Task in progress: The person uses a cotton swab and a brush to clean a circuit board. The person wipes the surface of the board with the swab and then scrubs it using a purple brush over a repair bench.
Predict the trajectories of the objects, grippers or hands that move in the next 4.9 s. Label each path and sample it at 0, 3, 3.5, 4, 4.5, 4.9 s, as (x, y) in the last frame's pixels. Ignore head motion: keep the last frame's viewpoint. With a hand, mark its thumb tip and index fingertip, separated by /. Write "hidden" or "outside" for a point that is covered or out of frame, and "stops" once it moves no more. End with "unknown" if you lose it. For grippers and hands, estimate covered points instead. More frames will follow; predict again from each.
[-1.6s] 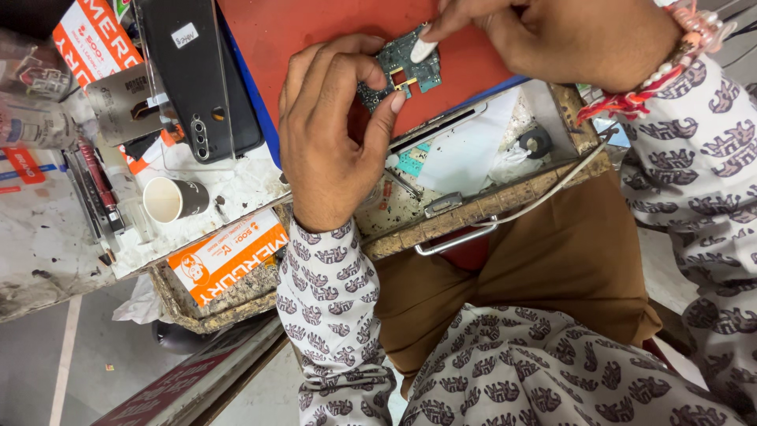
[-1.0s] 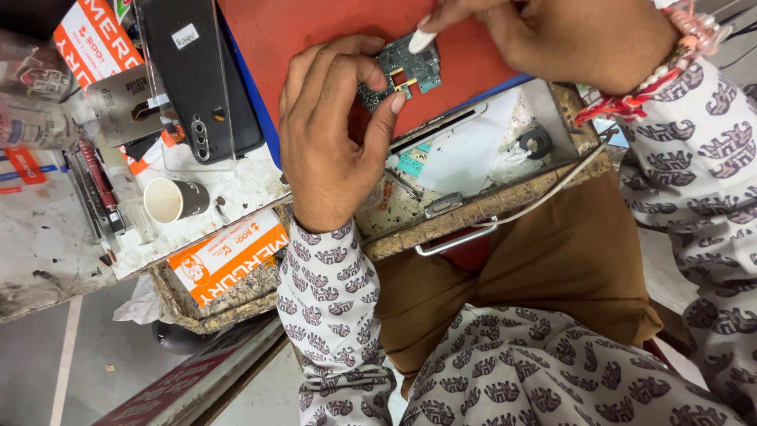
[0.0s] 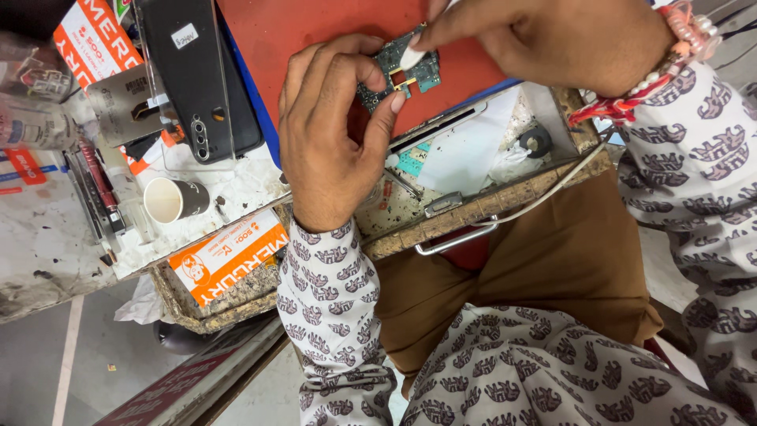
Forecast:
small green circuit board: (399, 66) (404, 71) (423, 83) (413, 68) stops
purple and white toothbrush: (415, 52) hidden (540, 66) (447, 50) (486, 154) (433, 51)
left hand: (398, 96)/(371, 95) (403, 99)/(373, 93) (417, 115)/(398, 83) (407, 102)/(397, 79) (408, 106)/(401, 85) (406, 112)/(401, 85)

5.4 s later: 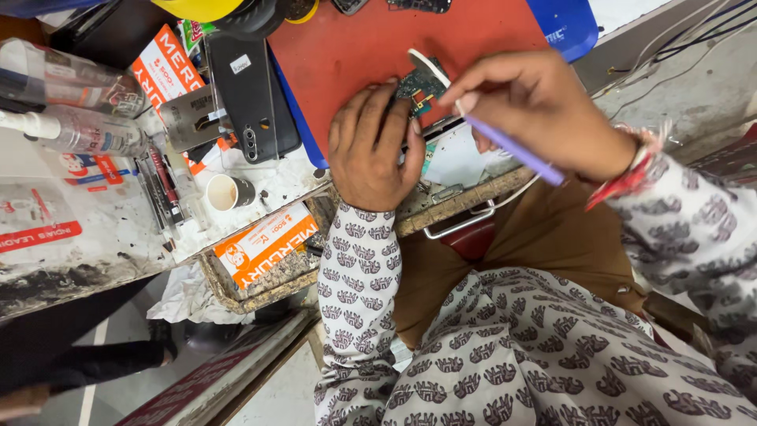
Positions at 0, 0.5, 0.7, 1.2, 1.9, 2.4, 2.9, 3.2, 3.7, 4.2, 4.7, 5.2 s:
purple and white toothbrush: (485, 128) (474, 160) (455, 168) (460, 169) (484, 143) (481, 151) (486, 169) (485, 171) (482, 157) (494, 153) (497, 154) (492, 161)
left hand: (412, 122)/(403, 94) (402, 124)/(391, 105) (406, 125)/(390, 104) (408, 124)/(389, 104) (411, 121)/(398, 94) (411, 125)/(396, 93) (411, 125)/(391, 71) (411, 123)/(384, 70) (436, 121)/(387, 78) (436, 123)/(398, 100) (438, 126)/(397, 110) (436, 126)/(396, 111)
right hand: (472, 109)/(447, 99) (451, 173)/(442, 136) (447, 164)/(437, 144) (449, 162)/(443, 150) (467, 140)/(464, 133) (471, 144)/(465, 130) (477, 156)/(467, 145) (472, 155)/(466, 144) (473, 154)/(465, 137) (479, 151)/(472, 137) (477, 153)/(472, 140) (475, 155)/(468, 142)

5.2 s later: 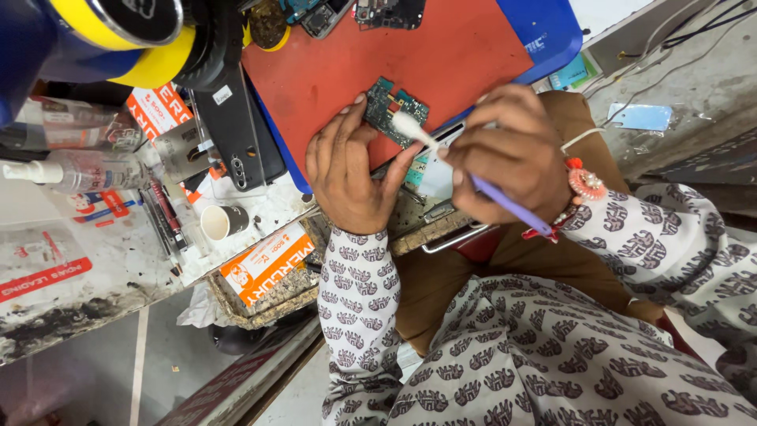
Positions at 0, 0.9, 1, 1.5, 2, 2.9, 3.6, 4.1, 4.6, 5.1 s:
left hand: (416, 144)/(372, 135) (414, 144)/(369, 124) (415, 145)/(367, 111) (415, 143)/(372, 102) (415, 144)/(371, 104) (416, 143)/(377, 104) (415, 143)/(377, 105) (415, 146)/(377, 105) (413, 144)/(360, 100) (412, 144)/(360, 99)
right hand: (455, 174)/(446, 162) (451, 178)/(440, 164) (451, 176)/(443, 162) (456, 175)/(455, 165) (454, 180)/(456, 164) (456, 176)/(446, 163) (458, 179)/(439, 162) (457, 172)/(459, 166) (453, 178)/(459, 174) (452, 172)/(454, 169)

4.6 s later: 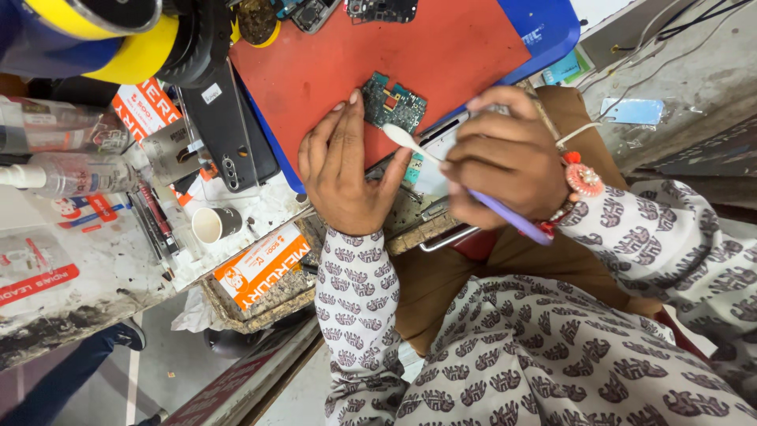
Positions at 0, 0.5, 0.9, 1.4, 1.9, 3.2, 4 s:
purple and white toothbrush: (468, 191) (470, 190) (468, 177) (470, 171) (466, 185) stops
right hand: (450, 175)/(455, 171) (448, 169)/(451, 166) (454, 162)/(459, 163) (450, 160)/(457, 160) (455, 161)/(459, 161) (453, 172)/(443, 161) (450, 171)/(436, 168)

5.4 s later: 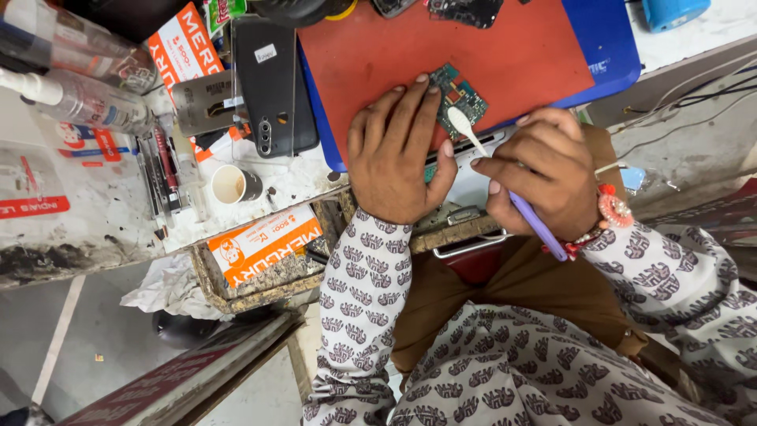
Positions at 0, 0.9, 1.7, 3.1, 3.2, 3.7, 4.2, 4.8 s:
right hand: (497, 173)/(481, 161) (491, 188)/(476, 170) (493, 189)/(482, 171) (490, 179)/(495, 177) (490, 179)/(496, 179) (490, 177)/(497, 176) (493, 178)/(495, 177) (492, 187)/(485, 180)

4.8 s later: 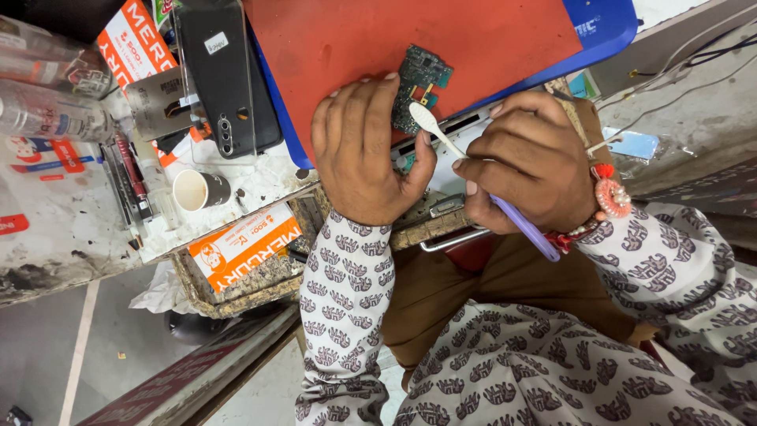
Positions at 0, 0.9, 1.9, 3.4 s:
purple and white toothbrush: (485, 189) (485, 185) (482, 174) (489, 167)
left hand: (422, 129)/(391, 72) (420, 123)/(376, 63) (419, 127)/(377, 69) (425, 127)/(390, 77)
right hand: (475, 175)/(466, 169) (474, 169)/(461, 153) (469, 158)/(449, 136) (474, 155)/(454, 131)

